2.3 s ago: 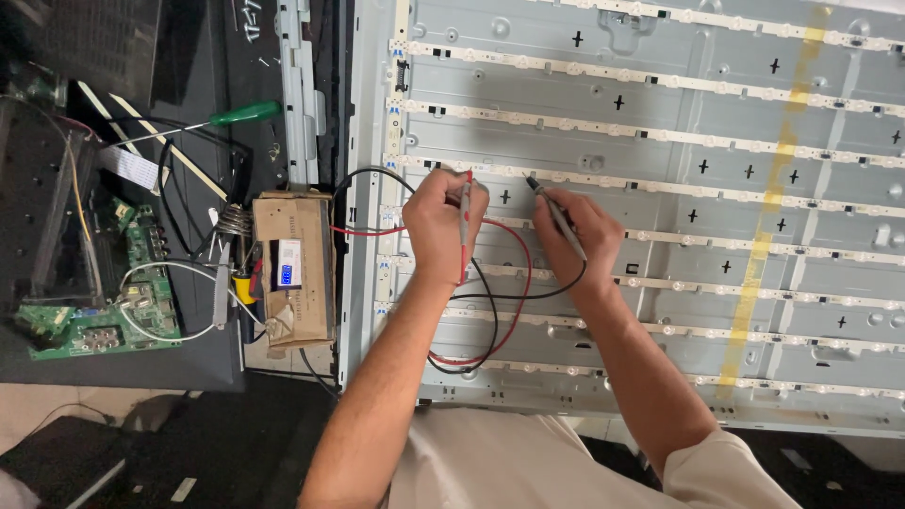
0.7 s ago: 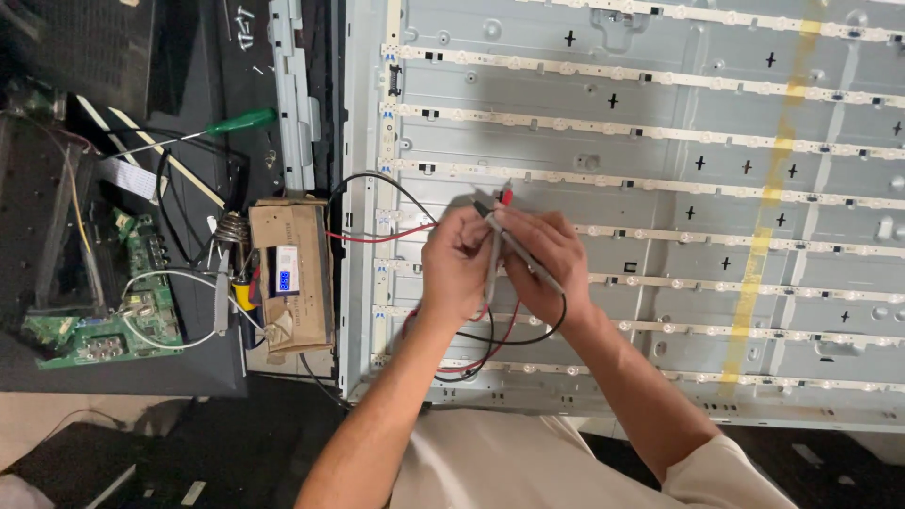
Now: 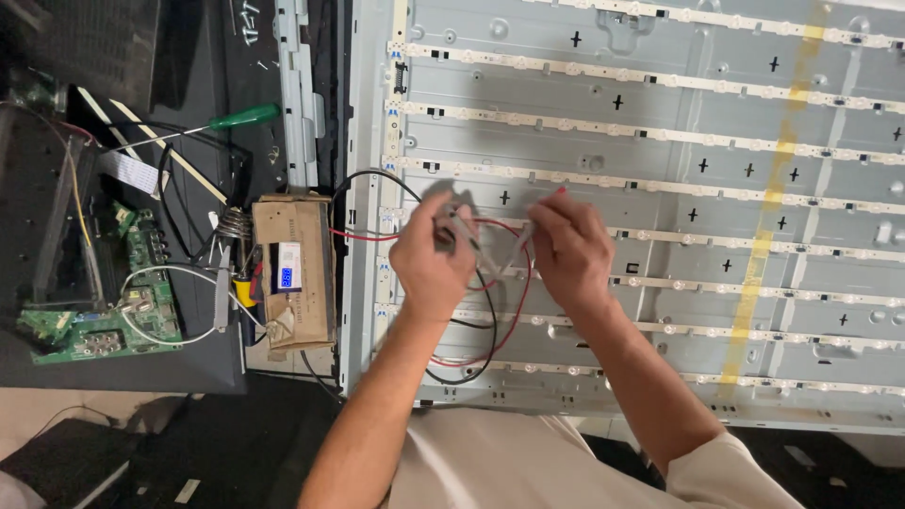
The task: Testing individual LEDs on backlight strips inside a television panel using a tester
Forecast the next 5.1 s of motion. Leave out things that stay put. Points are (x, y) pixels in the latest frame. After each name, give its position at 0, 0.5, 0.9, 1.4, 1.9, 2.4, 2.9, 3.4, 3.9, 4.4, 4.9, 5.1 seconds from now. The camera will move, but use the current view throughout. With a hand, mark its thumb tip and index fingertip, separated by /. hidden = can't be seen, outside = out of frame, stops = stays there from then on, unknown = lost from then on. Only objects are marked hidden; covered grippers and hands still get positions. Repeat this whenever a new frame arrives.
grey test probe with red tip and red lead: (527, 235) (555, 224) (556, 219) (555, 219) (557, 218) (558, 219) (558, 219) (563, 227) (525, 257) (493, 290) (519, 221) (485, 217)
grey test probe with black tip and black lead: (471, 243) (459, 212) (460, 207) (462, 208) (460, 208) (460, 208) (462, 207) (504, 236) (514, 248) (579, 251) (624, 231) (617, 237)
left hand: (464, 213)/(454, 193) (469, 184)/(466, 184) (471, 179)/(469, 179) (470, 180)/(467, 180) (469, 180)/(466, 182) (471, 180)/(467, 181) (474, 183)/(468, 181) (505, 210)/(497, 200) (518, 227)/(524, 226) (495, 261)/(487, 234) (550, 205)/(539, 188) (505, 189)/(502, 176)
right hand: (540, 218)/(530, 208) (532, 204)/(532, 203) (528, 200)/(534, 197) (528, 199)/(535, 196) (534, 198)/(539, 197) (534, 198)/(540, 199) (536, 199)/(541, 200) (537, 213)/(549, 199) (524, 250)/(521, 223) (580, 222)/(577, 215) (610, 205)/(618, 191) (602, 211)/(613, 199)

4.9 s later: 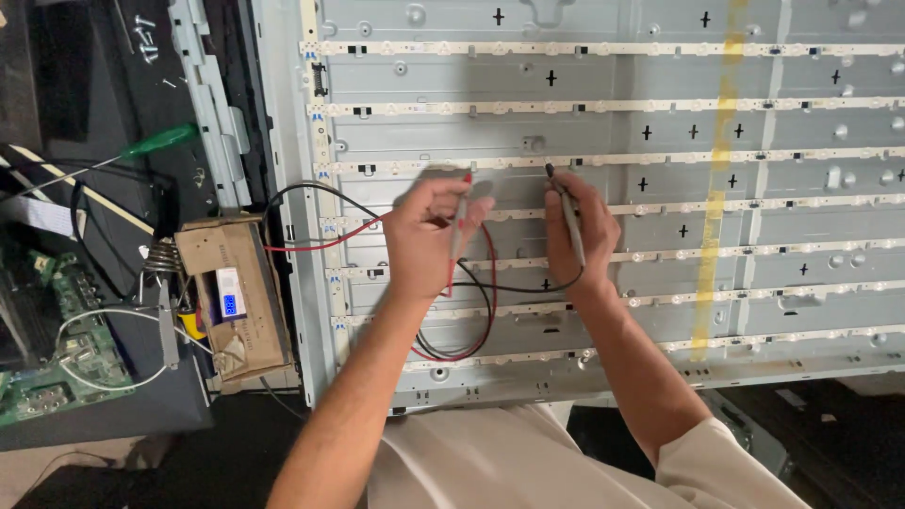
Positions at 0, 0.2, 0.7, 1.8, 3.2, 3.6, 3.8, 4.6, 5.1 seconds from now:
grey test probe with red tip and red lead: (460, 221) (426, 221) (450, 212) (450, 211) (455, 213) (411, 222) (387, 221) (395, 216) (393, 212)
grey test probe with black tip and black lead: (570, 218) (564, 224) (560, 219) (551, 218) (549, 217) (550, 217) (549, 215) (549, 218) (498, 212)
left hand: (489, 201)/(475, 185) (443, 190)/(439, 176) (467, 179)/(463, 176) (462, 179)/(460, 179) (463, 182)/(460, 184) (430, 187)/(422, 184) (407, 189)/(402, 183) stops
right hand: (553, 192)/(558, 177) (546, 199)/(555, 186) (544, 191)/(544, 178) (533, 193)/(532, 179) (526, 192)/(528, 181) (528, 191)/(529, 180) (528, 192)/(530, 181) (527, 192)/(530, 178) (470, 191)/(470, 177)

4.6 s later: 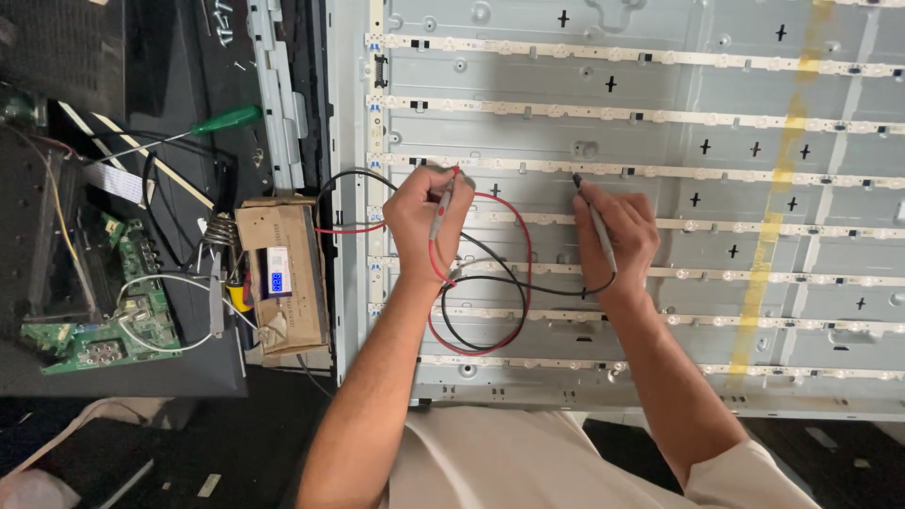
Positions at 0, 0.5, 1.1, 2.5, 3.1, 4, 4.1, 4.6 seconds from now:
grey test probe with red tip and red lead: (443, 209) (440, 205) (441, 206) (396, 211) (398, 208) (424, 229) (472, 247) (440, 395)
grey test probe with black tip and black lead: (598, 225) (547, 214) (544, 213) (545, 215) (544, 213) (634, 310) (679, 316) outside
left hand: (459, 177)/(457, 178) (458, 177)/(456, 180) (457, 177)/(456, 179) (406, 179)/(401, 178) (409, 175)/(406, 176) (450, 200)/(445, 193) (498, 228)/(489, 216) (480, 315)/(463, 333)
right hand: (578, 197)/(583, 183) (520, 190)/(522, 177) (520, 191)/(520, 179) (523, 193)/(522, 178) (520, 193)/(522, 178) (631, 276)/(639, 267) (674, 286)/(685, 278) outside

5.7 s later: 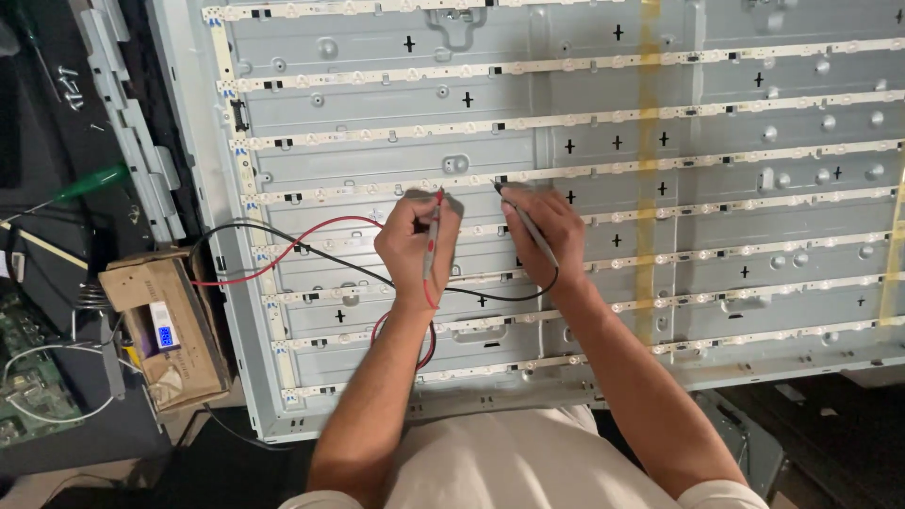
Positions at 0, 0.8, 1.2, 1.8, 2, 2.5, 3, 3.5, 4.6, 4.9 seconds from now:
grey test probe with red tip and red lead: (433, 235) (437, 231) (435, 230) (442, 229) (444, 228) (477, 221) (478, 222) (477, 221) (475, 214) (472, 212)
grey test probe with black tip and black lead: (532, 226) (527, 223) (528, 228) (529, 227) (526, 226) (571, 230) (570, 229) (568, 228) (602, 230) (614, 224)
left hand: (447, 200)/(441, 204) (449, 196)/(446, 198) (447, 197)/(443, 199) (447, 200)/(443, 202) (463, 199)/(458, 198) (488, 193)/(485, 196) stops
right hand: (508, 204)/(502, 189) (506, 204)/(500, 190) (501, 204)/(498, 195) (501, 204)/(499, 192) (505, 205)/(500, 192) (557, 206)/(556, 193) (556, 205)/(553, 192) (556, 206)/(553, 191) (587, 208)/(589, 195) (606, 203)/(605, 184)

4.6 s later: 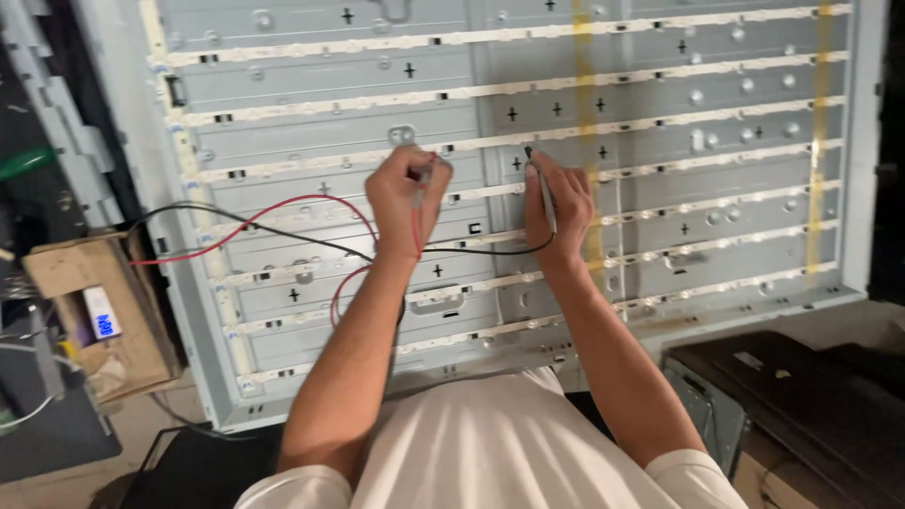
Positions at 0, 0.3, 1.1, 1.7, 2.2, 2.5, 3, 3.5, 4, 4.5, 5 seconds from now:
grey test probe with red tip and red lead: (423, 185) (421, 183) (423, 184) (476, 184) (480, 178) (480, 177) (496, 179) (518, 173) stops
grey test probe with black tip and black lead: (544, 192) (555, 185) (552, 185) (554, 186) (554, 186) (554, 185) (569, 186) (600, 182) stops
left hand: (438, 164)/(431, 162) (439, 165)/(431, 165) (438, 165)/(431, 167) (484, 161)/(481, 167) (490, 158)/(488, 161) (489, 157)/(487, 160) (517, 153)/(515, 155) (530, 154)/(528, 156) stops
right hand: (529, 171)/(530, 158) (545, 164)/(544, 147) (536, 166)/(537, 152) (539, 163)/(540, 152) (540, 164)/(540, 152) (540, 164)/(540, 152) (555, 162)/(556, 152) (591, 158)/(592, 146) stops

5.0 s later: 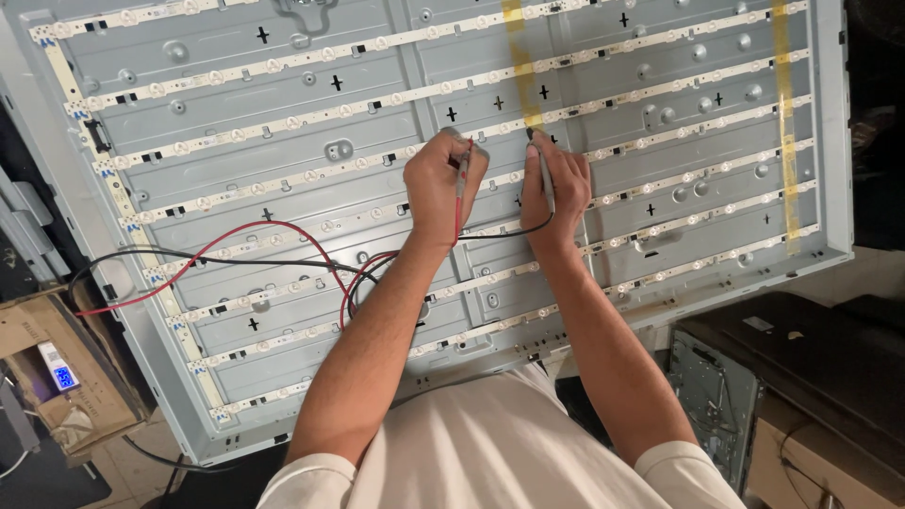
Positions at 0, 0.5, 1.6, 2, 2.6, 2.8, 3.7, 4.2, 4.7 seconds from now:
grey test probe with red tip and red lead: (464, 173) (463, 172) (463, 169) (484, 170) (515, 158) (516, 157) (516, 157) (516, 157) (528, 158)
grey test probe with black tip and black lead: (544, 173) (546, 171) (545, 171) (576, 172) (587, 162) (588, 163) (591, 162) (591, 161) (598, 162)
left hand: (471, 151)/(468, 153) (473, 150)/(470, 154) (477, 150)/(472, 152) (496, 144)/(491, 145) (530, 136)/(527, 135) (530, 135)/(527, 136) (530, 135)/(527, 137) (530, 135)/(528, 137) (548, 133)/(544, 135)
right hand: (534, 149)/(534, 134) (537, 149)/(534, 136) (538, 148)/(536, 134) (567, 144)/(567, 129) (576, 138)/(577, 124) (578, 137)/(579, 123) (583, 137)/(583, 121) (583, 136)/(583, 120) (589, 137)/(592, 121)

